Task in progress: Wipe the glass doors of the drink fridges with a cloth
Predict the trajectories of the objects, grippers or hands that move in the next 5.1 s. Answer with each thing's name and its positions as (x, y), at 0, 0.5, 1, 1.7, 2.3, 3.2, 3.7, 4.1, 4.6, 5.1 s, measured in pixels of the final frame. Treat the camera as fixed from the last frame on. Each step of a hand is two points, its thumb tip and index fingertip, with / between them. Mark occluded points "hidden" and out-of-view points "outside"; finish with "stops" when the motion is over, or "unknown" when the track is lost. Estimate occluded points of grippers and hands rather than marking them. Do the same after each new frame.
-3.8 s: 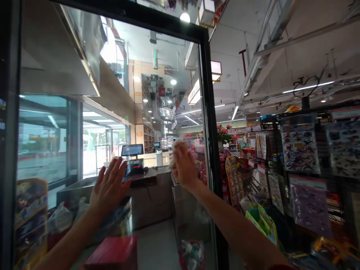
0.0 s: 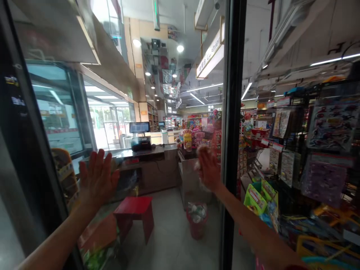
crumpled beige cloth: (204, 155) (189, 122) (165, 112) (181, 109) (157, 116) (180, 151) (183, 174) (148, 162) (151, 164) (168, 148)
black-framed glass fridge door: (141, 154) (149, 146) (154, 146) (154, 144) (161, 145) (155, 146) (155, 147) stops
left hand: (120, 169)/(110, 155) (118, 169)/(109, 155) (118, 169)/(109, 154) (125, 164)/(114, 150) (159, 130)/(156, 115) (178, 165)/(183, 152) (175, 182)/(183, 172) (149, 175)/(151, 162) (154, 179)/(155, 165) (167, 164)/(170, 150)
right hand: (198, 168)/(197, 154) (180, 134)/(182, 118) (162, 126)/(156, 106) (179, 120)/(181, 99) (207, 136)/(214, 122) (201, 137)/(208, 125) (201, 138)/(209, 126) (201, 139)/(209, 126) stops

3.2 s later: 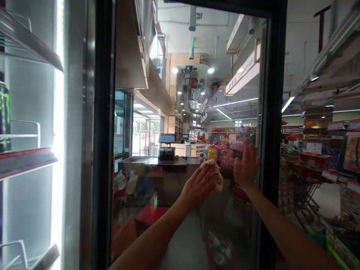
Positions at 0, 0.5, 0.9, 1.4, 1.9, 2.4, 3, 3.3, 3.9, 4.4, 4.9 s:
crumpled beige cloth: (213, 172) (214, 198) (180, 178) (183, 181) (201, 167) (221, 153) (238, 141) (221, 125) (220, 163) (175, 130) (136, 166)
black-framed glass fridge door: (186, 161) (186, 163) (189, 166) (189, 166) (187, 165) (186, 163) (188, 164) (188, 162) (193, 164) stops
left hand: (210, 187)/(216, 174) (205, 206)/(214, 197) (180, 193)/(183, 179) (184, 198)/(188, 183) (199, 184)/(203, 169) (215, 165)/(223, 152) (228, 147)/(239, 136) (222, 139)/(228, 125) (210, 172)/(219, 160) (180, 144)/(180, 130) (152, 173)/(144, 159)
right hand: (236, 159)/(246, 146) (236, 160)/(246, 147) (236, 161)/(246, 148) (239, 162)/(249, 148) (240, 163)/(250, 149) (241, 163)/(252, 150) (242, 165)/(254, 151) (242, 165)/(253, 151) (241, 165)/(250, 151) stops

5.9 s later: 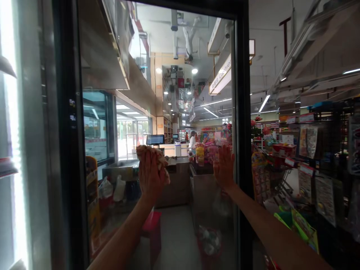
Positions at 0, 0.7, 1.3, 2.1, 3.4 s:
crumpled beige cloth: (152, 159) (214, 173) (190, 147) (100, 174) (146, 126)
black-framed glass fridge door: (160, 161) (171, 163) (172, 160) (174, 162) (170, 162)
left hand: (165, 169)/(160, 155) (210, 184)/(215, 171) (189, 161)/(190, 147) (118, 173)/(103, 162) (161, 131)/(150, 120)

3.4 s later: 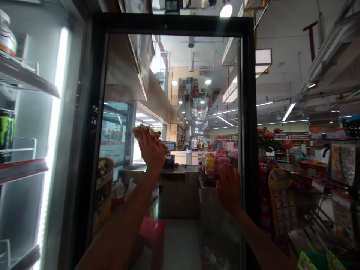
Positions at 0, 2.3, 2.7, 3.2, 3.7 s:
crumpled beige cloth: (149, 137) hidden (195, 92) (131, 108) (129, 118)
black-framed glass fridge door: (170, 173) (174, 161) (176, 163) stops
right hand: (219, 181)/(221, 168) (216, 141)/(221, 127) (214, 142)/(220, 127) (212, 142)/(217, 128) (216, 142)/(221, 128)

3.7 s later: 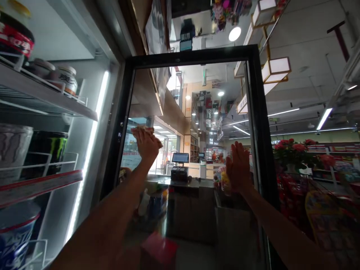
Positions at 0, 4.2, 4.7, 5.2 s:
crumpled beige cloth: (146, 135) (202, 247) (194, 241) (173, 245)
black-framed glass fridge door: (187, 181) (185, 206) (183, 203) (185, 217)
left hand: (160, 136)/(155, 126) (195, 260)/(199, 241) (189, 265)/(191, 249) unknown
right hand: (229, 158)/(233, 144) (218, 222)/(225, 201) (219, 223)/(223, 203) (231, 252)/(230, 232)

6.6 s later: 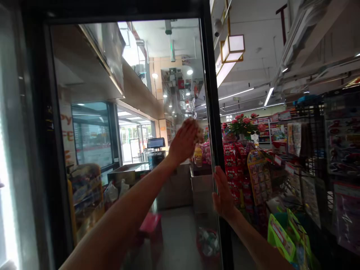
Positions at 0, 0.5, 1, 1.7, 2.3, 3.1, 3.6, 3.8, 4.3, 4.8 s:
crumpled beige cloth: (194, 130) (205, 155) (206, 202) (182, 170) (153, 124) (189, 182) (149, 168) (176, 182) (179, 185) (126, 176)
black-framed glass fridge door: (138, 165) (139, 165) (140, 166) (134, 164) (133, 161) (144, 179) (140, 177) (138, 177) stops
left hand: (196, 147)/(199, 134) (198, 165)/(206, 154) (202, 208)/(211, 199) (178, 182)/(185, 172) (167, 140)/(167, 125) (183, 191)/(191, 180) (155, 185)/(152, 170) (174, 200)/(179, 186) (175, 200)/(181, 187) (140, 188)/(138, 172)
right hand: (213, 192)/(214, 175) (214, 189)/(217, 173) (210, 189)/(211, 173) (197, 170)/(199, 155) (197, 172)/(199, 157) (196, 176)/(194, 160) stops

